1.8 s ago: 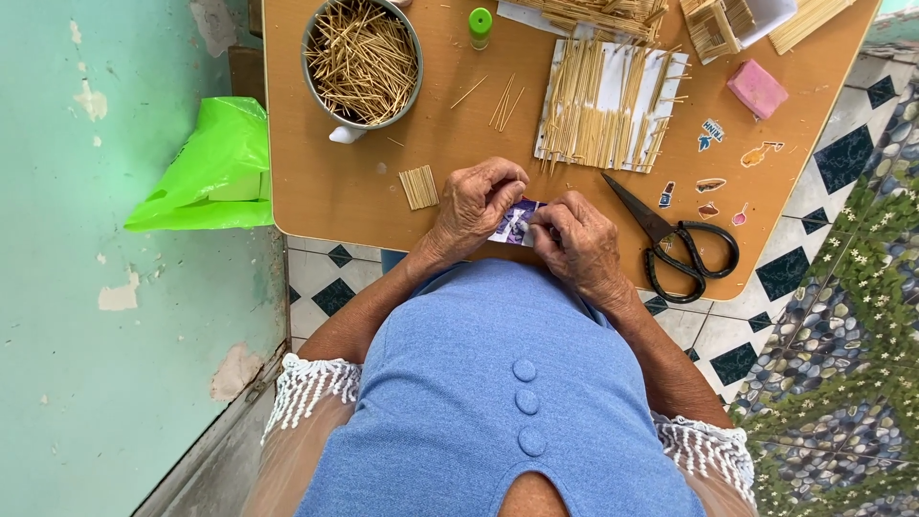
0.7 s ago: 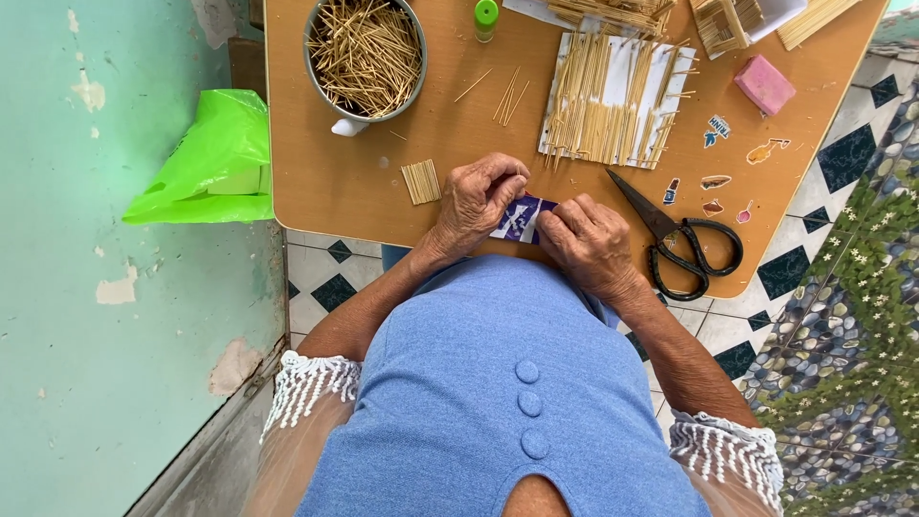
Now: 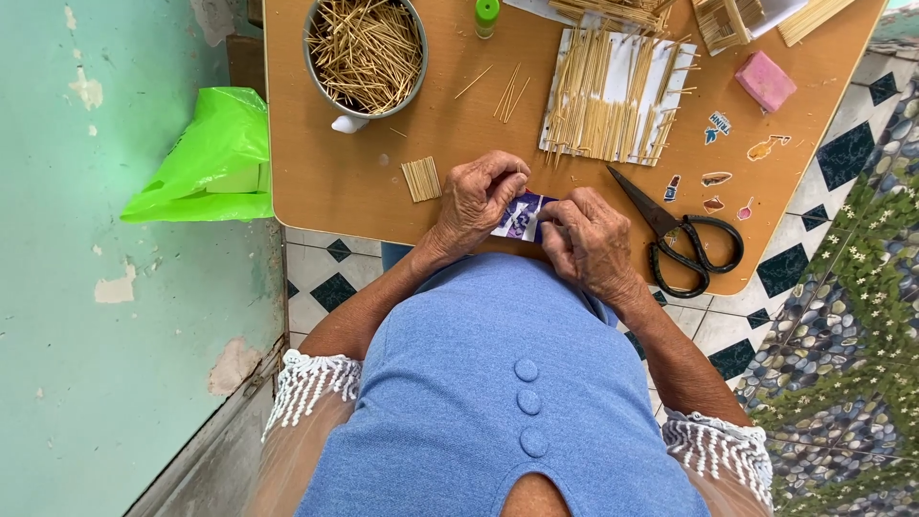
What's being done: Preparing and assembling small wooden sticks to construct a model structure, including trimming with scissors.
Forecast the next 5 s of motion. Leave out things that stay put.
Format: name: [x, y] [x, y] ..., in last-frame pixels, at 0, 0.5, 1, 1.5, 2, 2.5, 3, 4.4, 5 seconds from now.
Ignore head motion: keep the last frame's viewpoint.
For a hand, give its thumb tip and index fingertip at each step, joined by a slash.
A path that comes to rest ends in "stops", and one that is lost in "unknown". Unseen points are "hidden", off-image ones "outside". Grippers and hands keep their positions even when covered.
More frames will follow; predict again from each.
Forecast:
purple and white printed carton scrap: [523, 218] [521, 218] [524, 219] [529, 222] [531, 223] [541, 218] stops
right hand: [546, 218]/[546, 218] [537, 216]/[541, 217] [537, 228]/[547, 232] [557, 215]/[551, 217] [580, 204]/[554, 215] [671, 115]/[638, 98] [648, 111]/[636, 56] [648, 98]/[629, 54] [640, 104]/[628, 63]

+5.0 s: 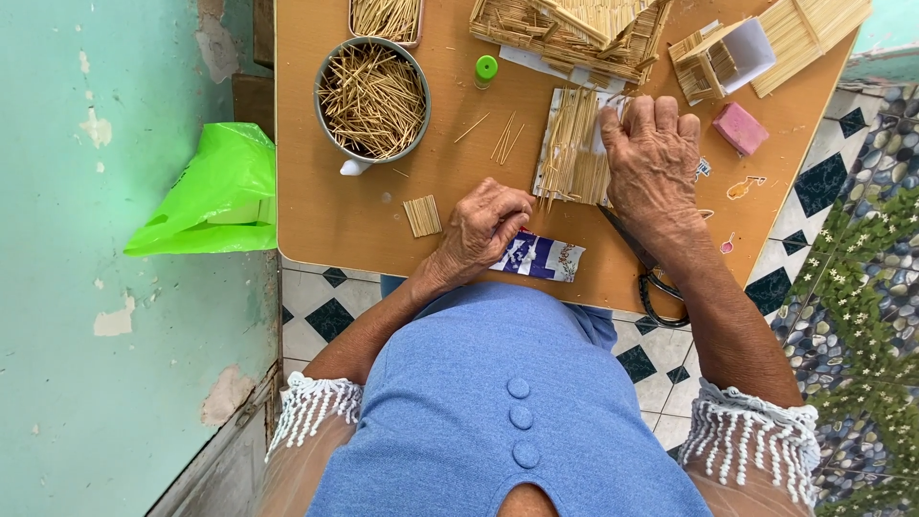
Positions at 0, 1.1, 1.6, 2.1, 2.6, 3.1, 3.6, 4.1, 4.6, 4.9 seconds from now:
left hand: [527, 211]/[527, 210] [509, 227]/[520, 221] [516, 229]/[518, 227] [514, 221]/[515, 222] [571, 161]/[589, 157] [566, 170]/[581, 161] stops
right hand: [626, 146]/[614, 110] [631, 153]/[611, 115] [632, 152]/[610, 124] [635, 159]/[610, 125] [627, 160]/[606, 111] [627, 156]/[608, 116] [634, 149]/[613, 133] [628, 136]/[608, 100] [628, 145]/[613, 109] [629, 151]/[614, 110]

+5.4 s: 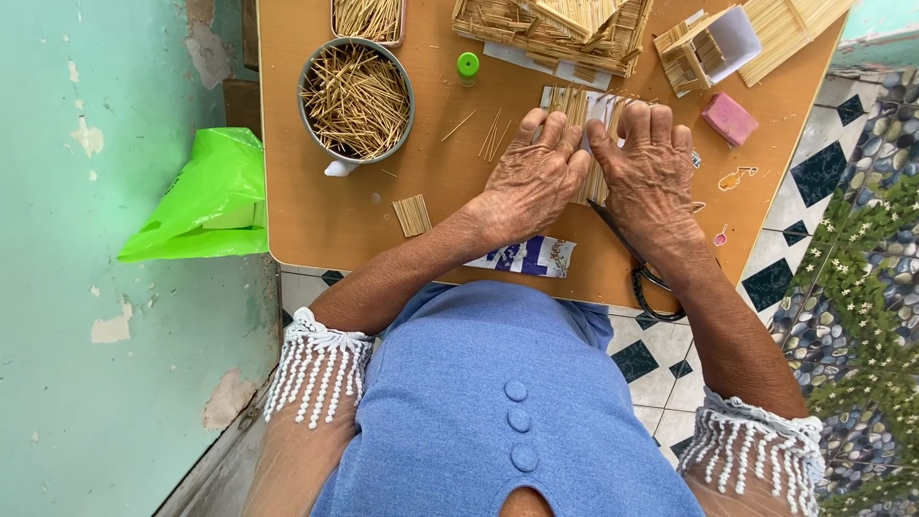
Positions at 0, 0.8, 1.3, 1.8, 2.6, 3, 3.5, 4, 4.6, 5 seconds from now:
right hand: [621, 153]/[598, 129] [613, 139]/[600, 106] [618, 140]/[601, 134] [609, 139]/[593, 107] [597, 148]/[594, 127] [592, 152]/[593, 148] [610, 134]/[601, 119] [615, 163]/[595, 141] [596, 143]/[598, 141] [659, 172]/[627, 159]

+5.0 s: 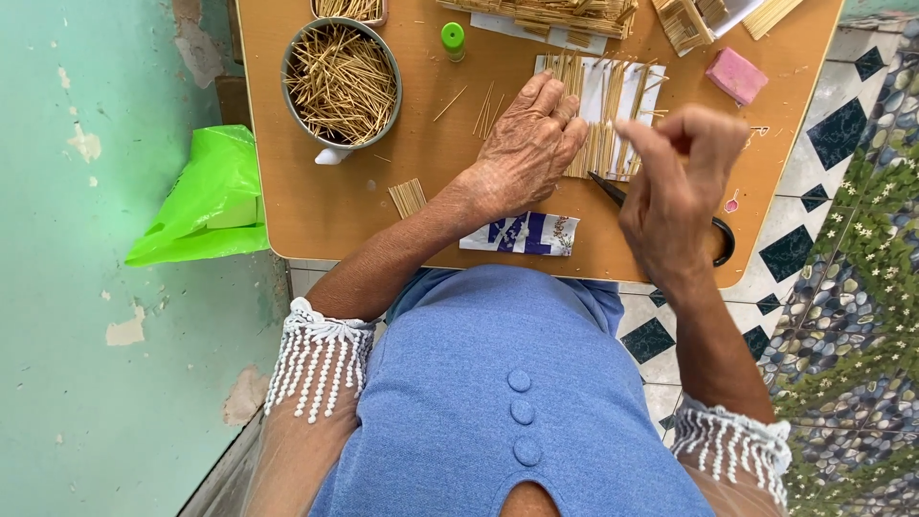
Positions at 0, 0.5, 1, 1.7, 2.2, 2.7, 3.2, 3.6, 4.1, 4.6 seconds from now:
right hand: [656, 137]/[622, 125] [555, 230]/[532, 221] [527, 230]/[534, 227] [549, 222]/[547, 219] [543, 225]/[549, 228] [565, 222]/[563, 223] [551, 223]/[555, 225] [563, 217]/[558, 223] [559, 223]/[562, 228] [568, 230]/[561, 234]

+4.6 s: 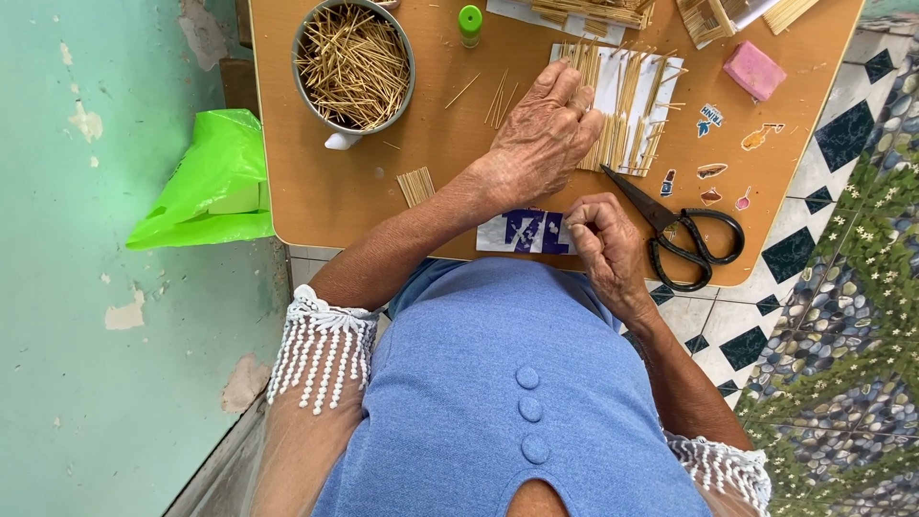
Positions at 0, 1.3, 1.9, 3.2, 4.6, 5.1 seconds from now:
right hand: [578, 224]/[571, 227] [616, 111]/[611, 74] [626, 108]/[610, 90] [609, 114]/[596, 109] [629, 113]/[614, 58] [629, 118]/[614, 76]

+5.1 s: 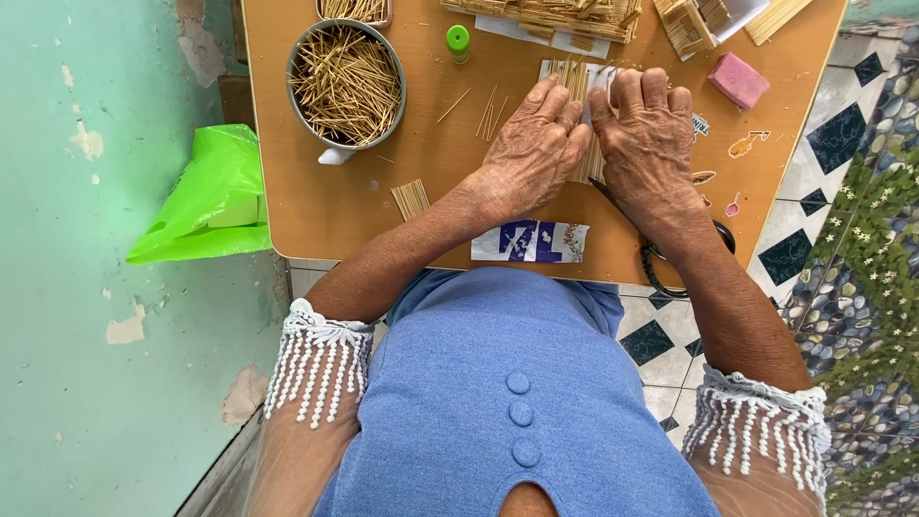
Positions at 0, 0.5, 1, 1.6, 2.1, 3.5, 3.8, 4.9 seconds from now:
left hand: [571, 142]/[574, 134] [571, 143]/[574, 133] [571, 139]/[577, 125] [563, 145]/[574, 134] [568, 142]/[573, 135] [597, 127]/[591, 136] [600, 125]/[592, 132] [549, 114]/[538, 124]
right hand: [621, 127]/[605, 88] [620, 137]/[603, 116] [626, 137]/[611, 125] [636, 126]/[630, 108] [584, 146]/[612, 121] [636, 110]/[673, 103] [648, 144]/[668, 132] [625, 115]/[632, 101]

